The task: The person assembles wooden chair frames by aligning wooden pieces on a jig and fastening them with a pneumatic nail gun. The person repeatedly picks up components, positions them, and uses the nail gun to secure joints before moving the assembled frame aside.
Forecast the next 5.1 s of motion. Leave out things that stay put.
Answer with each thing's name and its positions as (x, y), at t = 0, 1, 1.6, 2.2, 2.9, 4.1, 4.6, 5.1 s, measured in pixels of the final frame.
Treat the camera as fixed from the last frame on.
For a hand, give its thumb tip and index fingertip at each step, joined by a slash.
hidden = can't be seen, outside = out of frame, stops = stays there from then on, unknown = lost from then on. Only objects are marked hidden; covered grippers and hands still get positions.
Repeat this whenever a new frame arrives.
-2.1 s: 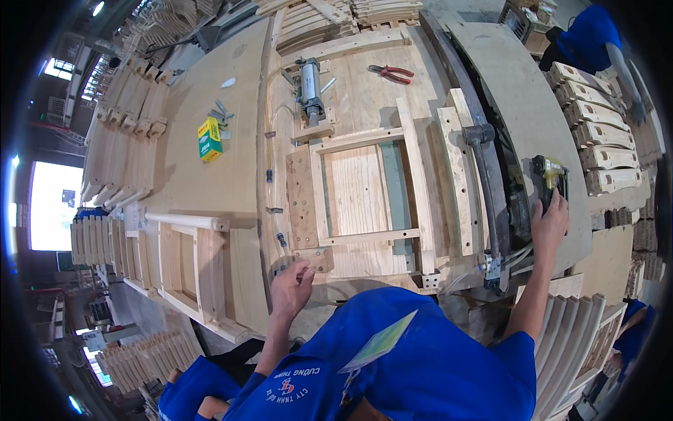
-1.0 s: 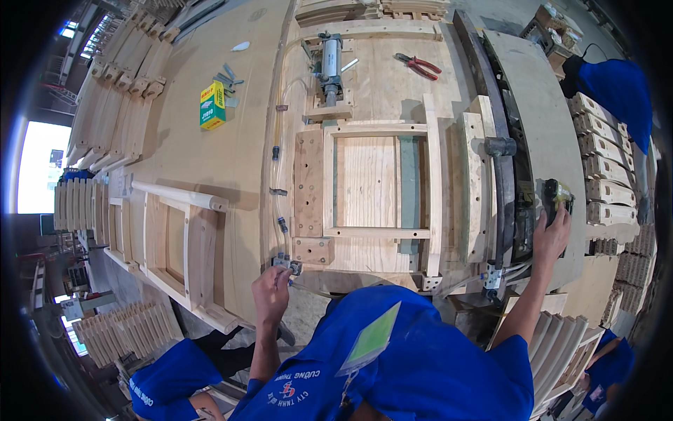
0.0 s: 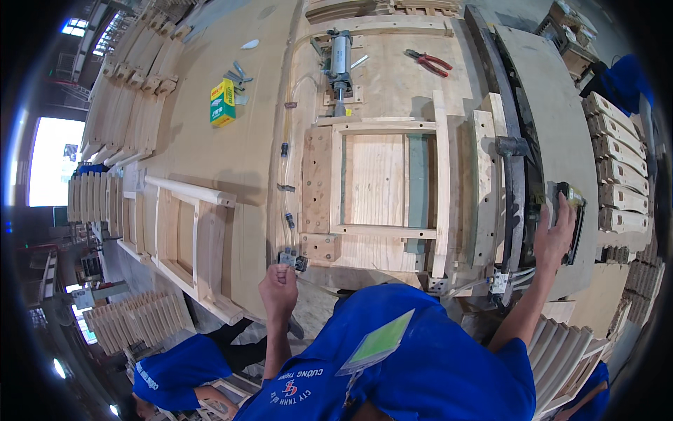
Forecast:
black pneumatic nail gun: hidden (467, 369) (471, 342) (473, 273) (361, 124) (360, 129) (452, 220) (436, 376)
left hand: (290, 269)/(286, 267) (361, 247)/(362, 236) (401, 274)/(401, 260) (424, 257)/(424, 241) (371, 144)/(378, 152) (372, 144)/(381, 149) (411, 198)/(413, 188) (384, 218)/(383, 215)
right hand: (548, 209)/(563, 196) (464, 347)/(467, 350) (457, 350)/(466, 356) (462, 287)/(469, 268) (345, 102)/(355, 128) (340, 110)/(353, 132) (461, 205)/(443, 207) (438, 367)/(432, 369)

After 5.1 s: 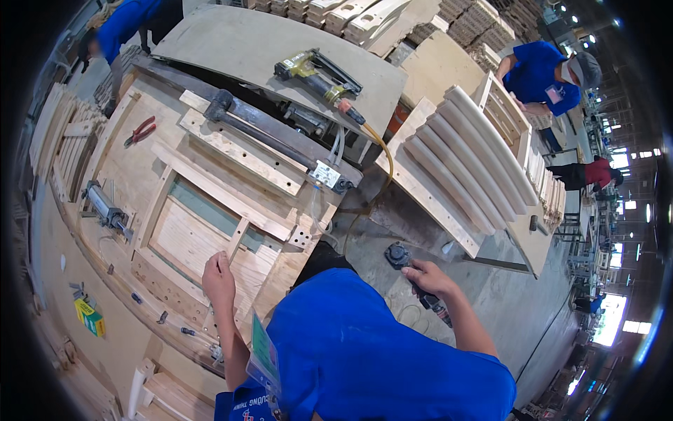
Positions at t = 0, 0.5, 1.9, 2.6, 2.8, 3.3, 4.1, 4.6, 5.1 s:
black pneumatic nail gun: (412, 272) (422, 223) hidden hidden hidden hidden hidden hidden hidden
wooden chair frame: (197, 229) (197, 229) (191, 230) (103, 293) (111, 313) (138, 377) (150, 412) outside outside
left hand: (221, 256)/(222, 255) (212, 303)/(200, 299) (239, 258)/(229, 255) (93, 370)/(105, 356) (123, 406)/(131, 387) outside unknown
right hand: (402, 267)/(404, 272) (411, 222)/(418, 222) (281, 169)/(274, 152) (227, 184)/(220, 185) (193, 217)/(189, 230) (132, 281)/(137, 289) (137, 365)/(113, 346) (125, 299)/(113, 279) (147, 249)/(141, 238)

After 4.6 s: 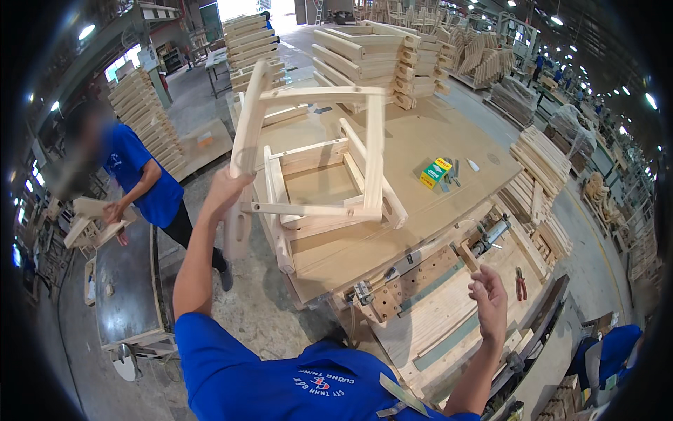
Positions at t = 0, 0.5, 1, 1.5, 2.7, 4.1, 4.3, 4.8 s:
wooden chair frame: (312, 153) (314, 175) (317, 172) (316, 166) (537, 279) (488, 306) (489, 302) (476, 275)
left hand: (253, 174)/(252, 168) (272, 189)/(273, 193) (282, 180)/(280, 194) (277, 178)/(276, 182) (483, 351)/(502, 339) (410, 229)/(419, 208) (411, 224)/(417, 208) (411, 213)/(414, 204)
right hand: (475, 281)/(480, 266) (481, 305)/(482, 296) (465, 320)/(466, 312) (457, 327)/(458, 319) (575, 338)/(549, 329) (494, 344)/(525, 328) (496, 336)/(529, 321) (497, 309)/(529, 288)

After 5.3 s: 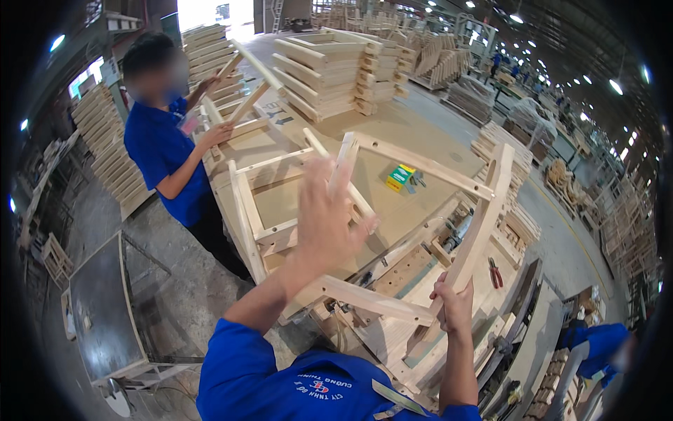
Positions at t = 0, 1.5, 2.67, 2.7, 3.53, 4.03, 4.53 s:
wooden chair frame: (405, 232) (313, 192) (312, 182) (310, 194) stops
left hand: (372, 213)/(357, 173) (311, 252)/(301, 237) (323, 199)/(317, 177) (336, 202)/(333, 179) (430, 331)/(437, 323) (410, 347)/(414, 337) (446, 378)/(467, 365)
right hand: (436, 283)/(447, 267) (450, 326)/(447, 321) (422, 360)/(423, 355) (421, 363)/(423, 358) unknown

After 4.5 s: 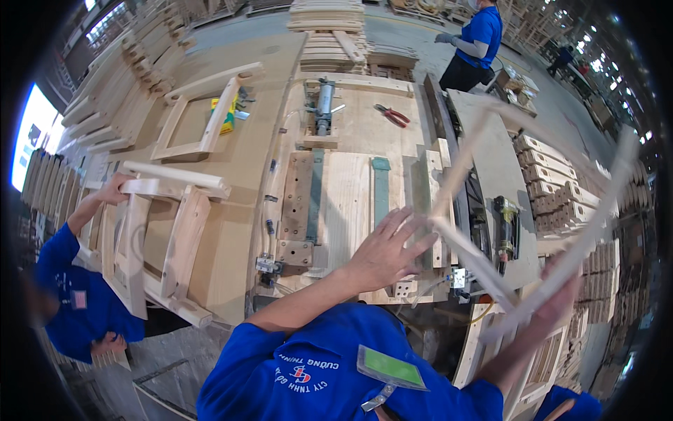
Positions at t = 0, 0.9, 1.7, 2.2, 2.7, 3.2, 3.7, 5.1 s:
wooden chair frame: (526, 216) (354, 204) (354, 199) (354, 200) (353, 205) (350, 207) (352, 204) (352, 200)
black rubber mallet: (455, 194) (455, 194) (455, 194) (455, 194) (455, 194) (445, 193) (463, 168) (430, 84)
left hand: (418, 260)/(427, 235) (348, 248)/(342, 240) (313, 252)/(311, 240) (357, 222)/(354, 221) (366, 222)/(358, 216) (365, 223)/(359, 213) (365, 221)/(360, 214) (369, 221)/(363, 218)
right hand: (577, 268)/(567, 252) (393, 196)/(399, 195) (355, 259)/(356, 236) (394, 265)/(398, 245) (472, 288)/(484, 282) (446, 245)/(460, 232) (459, 209)/(449, 218) (393, 131)/(378, 135)

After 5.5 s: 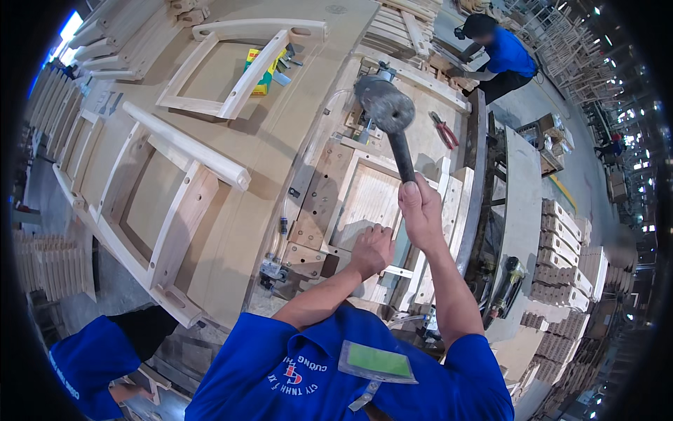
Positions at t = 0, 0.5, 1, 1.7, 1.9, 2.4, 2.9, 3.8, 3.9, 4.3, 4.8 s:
yellow pneumatic nail gun: (508, 284) (508, 284) (508, 284) (514, 295) (502, 309) (422, 303) (428, 300) (456, 209) (454, 205) (405, 178) (392, 164)
black rubber mallet: (395, 132) (452, 176) (469, 218) (472, 221) (472, 221) (472, 221) (472, 221) hidden hidden hidden hidden
left hand: (392, 243)/(387, 236) (398, 253)/(387, 253) (396, 259)/(380, 258) (392, 268)/(388, 264) (391, 281)/(388, 278) (415, 307)/(406, 308) (416, 306)/(406, 310) (440, 225)/(434, 223) (440, 223)/(434, 222) (405, 192)/(403, 195) (398, 181)/(395, 186)
right hand: (403, 184)/(399, 198) (449, 213)/(443, 223) (454, 241)/(465, 241) (509, 291)/(517, 289) (499, 307)/(499, 304) (418, 301)/(421, 299) (421, 299)/(424, 297) (446, 204)/(450, 203) (445, 202)/(450, 200) (402, 186)/(406, 177) (390, 172)/(391, 158)

